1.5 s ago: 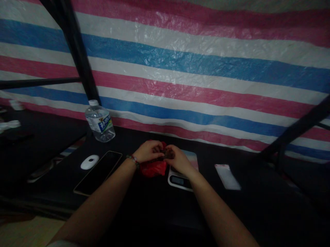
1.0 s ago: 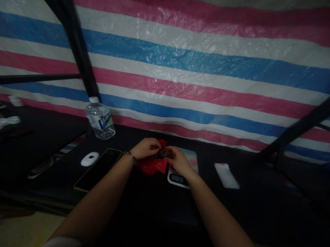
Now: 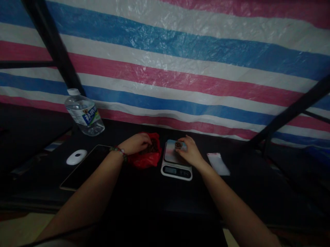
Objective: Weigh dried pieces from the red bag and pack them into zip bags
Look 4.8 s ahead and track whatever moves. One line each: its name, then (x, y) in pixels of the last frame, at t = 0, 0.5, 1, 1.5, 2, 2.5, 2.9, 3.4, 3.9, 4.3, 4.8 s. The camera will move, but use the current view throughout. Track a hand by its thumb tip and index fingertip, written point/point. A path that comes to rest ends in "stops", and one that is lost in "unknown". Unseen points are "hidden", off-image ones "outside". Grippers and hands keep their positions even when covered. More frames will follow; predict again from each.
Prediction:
small clear zip bag: (218, 164) (218, 164) (218, 164) (217, 166) (216, 165) (197, 143) (169, 152) (164, 142) (164, 143) stops
left hand: (148, 145)/(152, 147) (155, 144)/(158, 144) (160, 148)/(155, 151) (160, 147)/(155, 152) (161, 148)/(155, 153) (160, 141)/(163, 141) (161, 145)/(164, 152) (167, 150)/(163, 154) (164, 152)/(163, 157) (165, 151)/(166, 152) (164, 148)/(164, 151)
right hand: (178, 150)/(178, 142) (204, 144)/(202, 142) (207, 156)/(212, 155) (207, 155)/(210, 161) (207, 158)/(209, 161) (201, 150)/(201, 151) (176, 150)/(176, 150) (166, 149)/(164, 148) (163, 150)/(161, 143) (166, 150)/(161, 146) (165, 151)/(163, 143)

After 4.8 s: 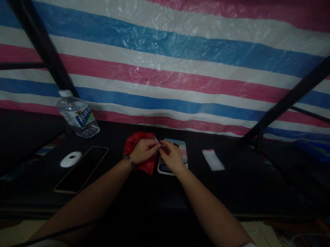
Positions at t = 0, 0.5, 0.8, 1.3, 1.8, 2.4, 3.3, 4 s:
left hand: (160, 146)/(160, 150) (160, 148)/(159, 153) (157, 149)/(158, 153) (158, 148)/(155, 154) (159, 151)/(155, 156) (161, 159)/(163, 143) (165, 156)/(163, 142) (164, 151)/(162, 141)
right hand: (160, 149)/(158, 142) (161, 147)/(159, 149) (161, 149)/(160, 152) (165, 148)/(164, 150) (162, 150)/(156, 148) (163, 147)/(162, 147) (173, 149)/(172, 136) (169, 149)/(170, 137)

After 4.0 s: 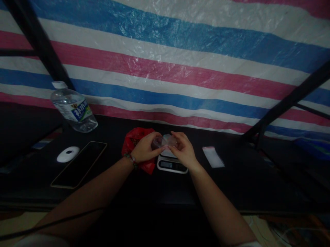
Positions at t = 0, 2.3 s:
small clear cup: (172, 142) (147, 143)
small clear zip bag: (160, 143) (126, 127)
left hand: (163, 147)/(162, 137) (124, 121)/(126, 123)
right hand: (169, 146)/(170, 133) (144, 148)/(143, 142)

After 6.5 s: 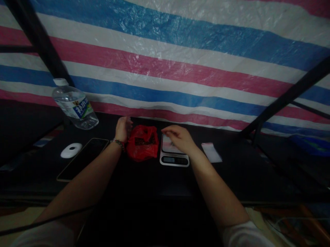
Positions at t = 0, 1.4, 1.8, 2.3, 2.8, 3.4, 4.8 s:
small clear cup: (172, 142) (174, 141) (179, 136) (175, 139) (174, 138) (178, 139) hidden
small clear zip bag: hidden hidden (164, 137) (167, 141) (166, 142) (166, 140) (169, 144)
right hand: (168, 133)/(161, 132) (177, 138)/(178, 129) (177, 140)/(176, 132) (173, 144)/(174, 135) (174, 143)/(176, 128) (176, 142)/(177, 135) (175, 138)/(175, 138)

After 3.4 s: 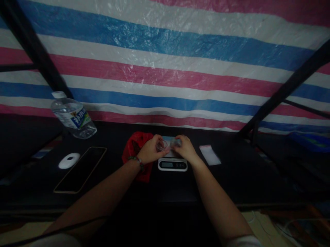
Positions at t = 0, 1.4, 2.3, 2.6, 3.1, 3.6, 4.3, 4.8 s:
small clear zip bag: (162, 145) (165, 149) (166, 152) (166, 153) (167, 151) (167, 149) (169, 140) (191, 139)
left hand: (168, 152)/(164, 143) (164, 142)/(163, 142) (167, 146)/(165, 148) (167, 146)/(166, 147) (165, 144)/(164, 145) (163, 143)/(163, 142) (167, 144)/(165, 145) (149, 151)/(144, 156)
right hand: (174, 146)/(175, 139) (171, 143)/(172, 143) (168, 146)/(168, 147) (168, 147)/(167, 147) (172, 144)/(171, 146) (166, 152)/(166, 143) (174, 142)/(173, 139) (194, 139)/(199, 136)

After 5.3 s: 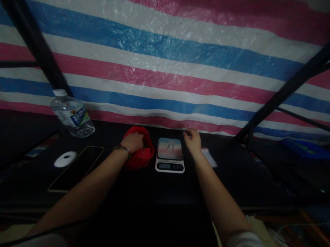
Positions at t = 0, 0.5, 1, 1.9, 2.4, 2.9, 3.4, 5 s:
handful of dried brown pieces: hidden hidden hidden hidden hidden (144, 141) (156, 129) hidden
right hand: (184, 133)/(184, 131) (186, 138)/(184, 135) (183, 138)/(181, 137) (184, 138)/(181, 138) (183, 139)/(180, 138) (182, 139)/(179, 139) (183, 138)/(180, 138) (182, 142)/(178, 140)

